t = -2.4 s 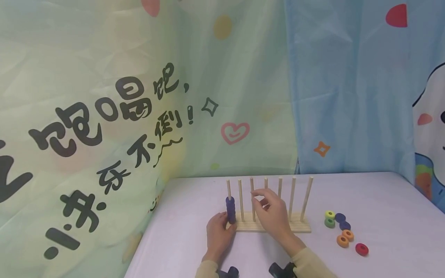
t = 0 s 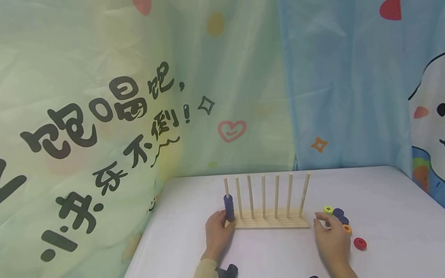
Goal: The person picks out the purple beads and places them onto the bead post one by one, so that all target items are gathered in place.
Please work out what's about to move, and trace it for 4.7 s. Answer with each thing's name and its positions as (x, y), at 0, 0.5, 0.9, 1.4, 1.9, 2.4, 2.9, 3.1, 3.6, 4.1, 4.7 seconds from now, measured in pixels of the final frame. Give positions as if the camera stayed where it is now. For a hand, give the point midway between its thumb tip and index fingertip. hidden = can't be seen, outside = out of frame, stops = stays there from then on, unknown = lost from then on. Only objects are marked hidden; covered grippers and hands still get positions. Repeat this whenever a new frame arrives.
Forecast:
purple bead: (344, 221) (344, 221) (344, 221) (345, 219) (344, 220) (342, 220) (341, 219) (342, 218) (334, 217) (317, 219) (291, 226)
right hand: (319, 215) (338, 214) (345, 216) (349, 215) (346, 217) (346, 218) (345, 216) (347, 215) (337, 214) (319, 216) (293, 223)

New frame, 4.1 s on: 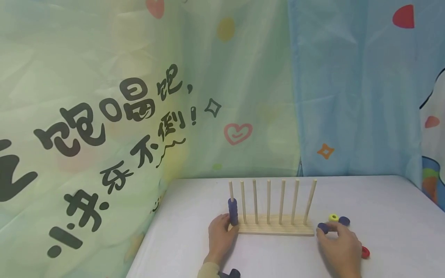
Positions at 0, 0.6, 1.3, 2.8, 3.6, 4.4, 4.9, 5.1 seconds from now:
purple bead: (323, 228) (295, 233) (285, 237) (271, 237) (264, 220) (251, 207) (245, 196) (243, 191)
right hand: (324, 225) (297, 230) (286, 233) (272, 234) (266, 217) (254, 205) (249, 194) (248, 191)

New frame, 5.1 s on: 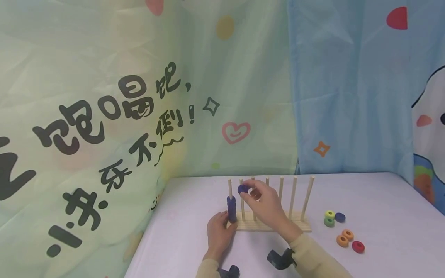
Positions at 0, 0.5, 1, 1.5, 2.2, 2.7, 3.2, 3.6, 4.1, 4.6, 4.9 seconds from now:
purple bead: (243, 188) (238, 183) (234, 177) (231, 177) (230, 179) (230, 181) (230, 185) (231, 195) stops
right hand: (247, 188) (243, 181) (239, 176) (236, 175) (235, 177) (234, 179) (234, 180) (236, 177) (242, 184) (252, 198) (262, 204)

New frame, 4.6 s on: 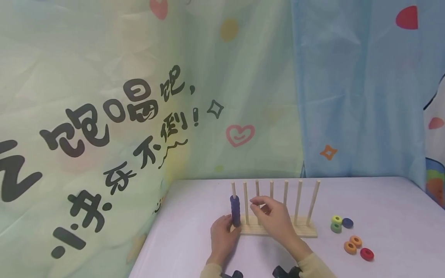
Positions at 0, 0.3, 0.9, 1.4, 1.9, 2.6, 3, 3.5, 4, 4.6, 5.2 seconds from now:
right hand: (256, 202) (266, 208) (287, 207) (307, 204) (327, 207) (354, 215) (358, 219) (349, 218) (347, 220) (345, 224) (352, 213)

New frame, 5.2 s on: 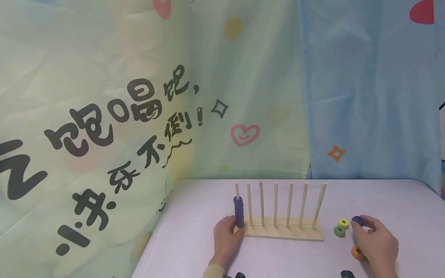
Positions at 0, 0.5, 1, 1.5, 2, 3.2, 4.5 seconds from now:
purple bead: (358, 221) (343, 216) (331, 219) (318, 223) (308, 224) (279, 228) (264, 215)
right hand: (361, 217) (344, 210) (329, 215) (318, 220) (306, 222) (280, 225) (267, 214)

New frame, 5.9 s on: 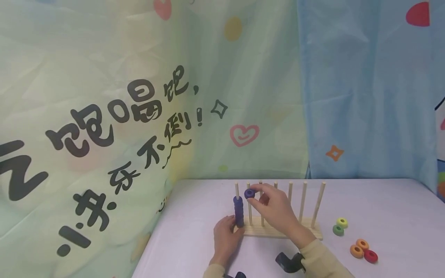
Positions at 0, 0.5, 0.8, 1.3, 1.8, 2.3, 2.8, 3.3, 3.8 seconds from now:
purple bead: (250, 193) (244, 186) (240, 180) (237, 180) (237, 183) (237, 187) (238, 195) stops
right hand: (253, 193) (248, 185) (244, 179) (241, 179) (240, 181) (242, 183) (249, 184) (257, 190) (267, 212)

